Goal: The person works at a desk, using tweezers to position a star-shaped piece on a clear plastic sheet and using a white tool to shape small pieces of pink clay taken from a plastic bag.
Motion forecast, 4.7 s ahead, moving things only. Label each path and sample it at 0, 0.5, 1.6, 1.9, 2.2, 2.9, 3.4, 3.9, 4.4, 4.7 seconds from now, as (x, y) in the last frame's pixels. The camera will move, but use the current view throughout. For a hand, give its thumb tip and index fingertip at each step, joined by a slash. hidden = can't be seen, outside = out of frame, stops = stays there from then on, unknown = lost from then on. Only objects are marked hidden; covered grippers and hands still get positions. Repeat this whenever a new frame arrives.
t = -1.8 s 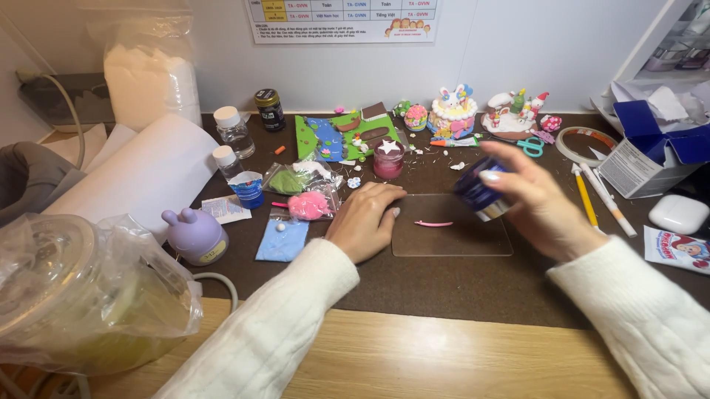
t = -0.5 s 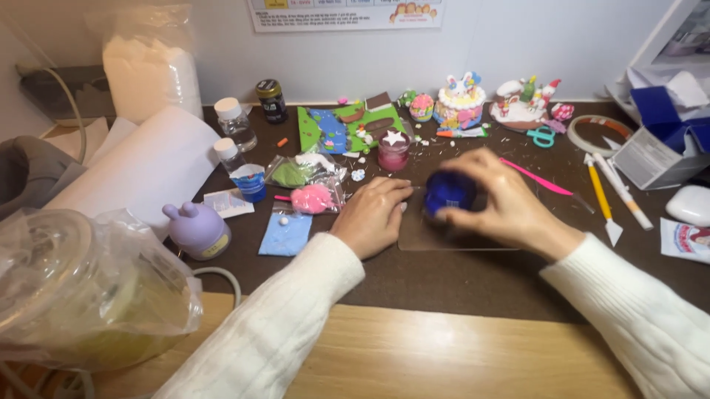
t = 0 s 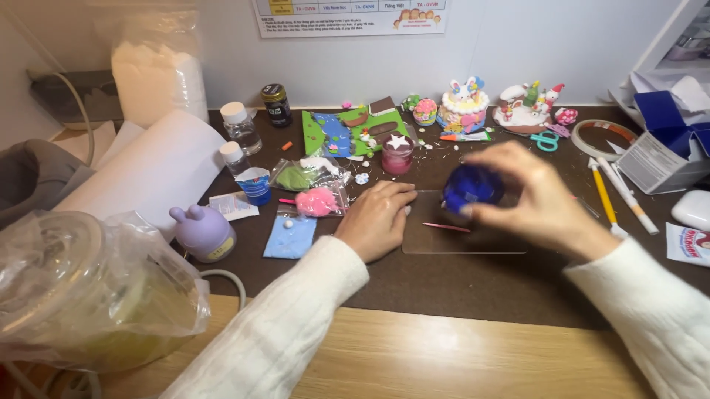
blue glass cosmetic jar with silver lid: (472, 193) (454, 216) (464, 217) (464, 218) (470, 205) (452, 208) (449, 220) (445, 209) (429, 214) (438, 199)
thin pink clay strand: (446, 226) hidden (428, 222) (429, 222) (432, 214) hidden hidden hidden hidden hidden
right hand: (464, 214)/(461, 160) (453, 237)/(444, 184) (459, 242)/(450, 187) (462, 232)/(454, 180) (461, 226)/(458, 175) (447, 230)/(436, 179) (446, 236)/(434, 184) (443, 224)/(434, 176) (427, 231)/(417, 179) (435, 216)/(430, 165)

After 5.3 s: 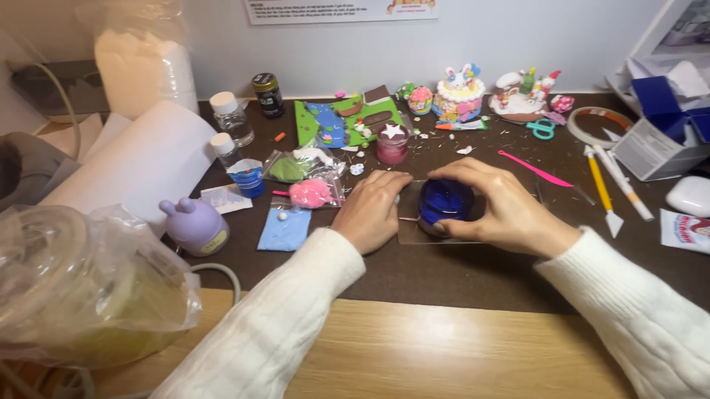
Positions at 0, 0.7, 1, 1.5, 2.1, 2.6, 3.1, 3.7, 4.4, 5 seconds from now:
blue glass cosmetic jar with silver lid: (446, 207) (463, 194) (463, 199) (463, 187) (486, 185) (505, 163) (508, 168) (488, 187) (465, 199) (477, 187)
thin pink clay strand: (412, 219) (423, 203) (423, 207) (427, 201) (454, 202) (454, 202) (454, 202) (458, 201) (430, 205) (439, 201)
left hand: (390, 198)/(410, 180) (386, 198)/(409, 180) (388, 199)/(410, 181) (387, 199)/(410, 181) (387, 201)/(409, 176) (433, 209)/(432, 208) (426, 196)/(419, 193) (442, 203)/(437, 203) (400, 192)/(405, 193) (281, 177)/(295, 185)
right hand: (442, 224)/(432, 171) (455, 219)/(447, 167) (453, 221)/(447, 169) (456, 212)/(449, 161) (482, 202)/(476, 155) (507, 170)/(503, 134) (502, 180)/(500, 137) (480, 205)/(469, 161) (459, 219)/(447, 171) (471, 204)/(461, 158)

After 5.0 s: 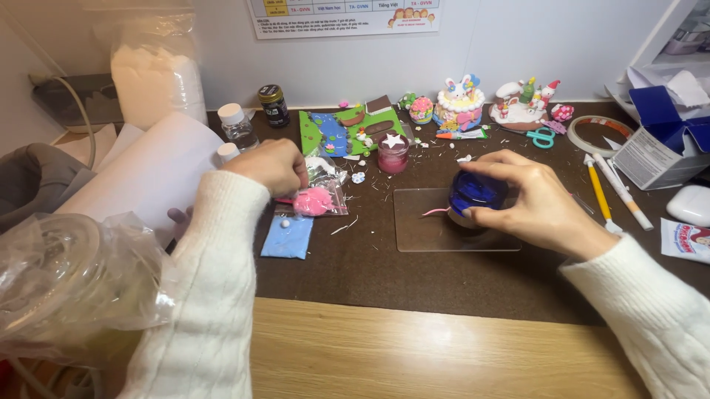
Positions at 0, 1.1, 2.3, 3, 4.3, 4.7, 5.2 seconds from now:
blue glass cosmetic jar with silver lid: (477, 197) (486, 193) (453, 207) (457, 220) (446, 170) (454, 174) (453, 188)
thin pink clay strand: (439, 211) (447, 207) hidden hidden (443, 157) (442, 160) hidden
left hand: (285, 186)/(299, 194) (433, 215)/(423, 197) (421, 249)/(411, 186) (464, 242)/(475, 191) (435, 138)/(452, 163) (435, 142)/(457, 166) (425, 154)/(427, 151)
right hand: (471, 214)/(461, 168) (480, 208)/(470, 163) (448, 224)/(439, 175) (486, 179)/(481, 171) (468, 212)/(452, 147) (465, 198)/(458, 150) (473, 204)/(451, 178)

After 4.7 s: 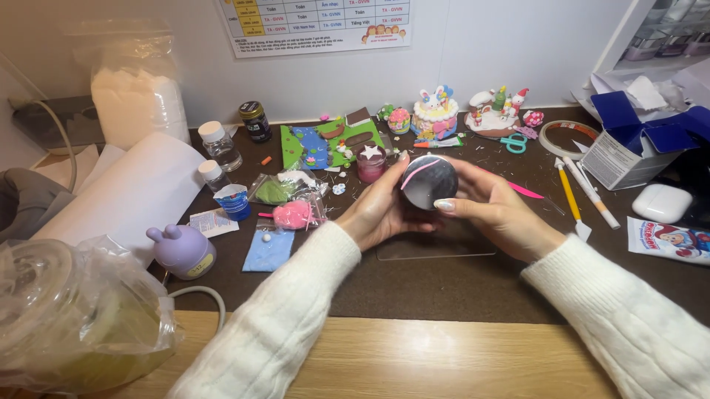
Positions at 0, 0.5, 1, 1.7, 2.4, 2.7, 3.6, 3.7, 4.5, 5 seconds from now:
blue glass cosmetic jar with silver lid: (428, 183) (428, 196) (435, 205) (447, 201) (435, 196) (474, 189) (450, 204) (485, 184) (453, 210) (470, 196)
thin pink clay strand: (415, 170) hidden hidden (424, 221) (418, 219) (436, 223) (426, 229) (445, 229) (426, 233) (429, 230)
left hand: (408, 152)/(432, 175) (400, 164)/(403, 160) (389, 211)/(404, 188) stops
right hand: (437, 205)/(430, 159) (449, 210)/(425, 186) (428, 228)/(417, 181) (443, 223)/(426, 179) (431, 221)/(416, 176) (464, 214)/(451, 165) (446, 221)/(430, 177) (472, 209)/(459, 161) (441, 228)/(426, 184) (456, 222)/(444, 170)

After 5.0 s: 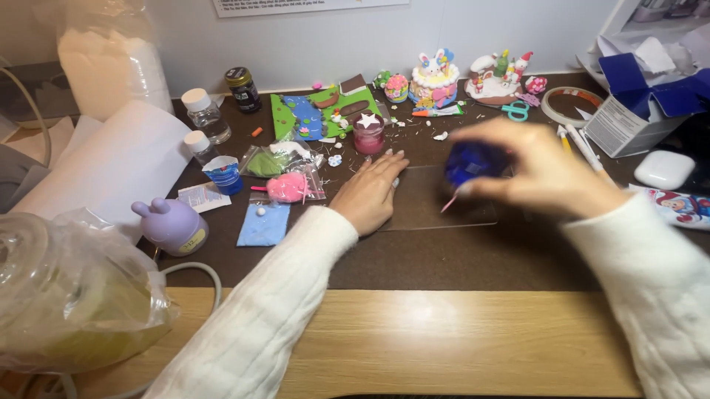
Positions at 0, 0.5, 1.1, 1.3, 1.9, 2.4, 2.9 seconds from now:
blue glass cosmetic jar with silver lid: (477, 166) (460, 153) (426, 181) (440, 193) (429, 199) (438, 163) (440, 148)
thin pink clay strand: (450, 202) (450, 202) (416, 209) (405, 212) hidden hidden hidden
left hand: (390, 185)/(408, 162) (394, 184)/(408, 164) (391, 183)/(407, 162) (391, 184)/(408, 163) (386, 181)/(401, 160) (388, 180)/(400, 160) (388, 170)/(404, 150)
right hand: (462, 194)/(450, 139) (441, 167)/(444, 121) (419, 206)/(406, 158) (433, 211)/(417, 163) (419, 218)/(401, 172) (424, 184)/(418, 132) (448, 150)/(436, 113)

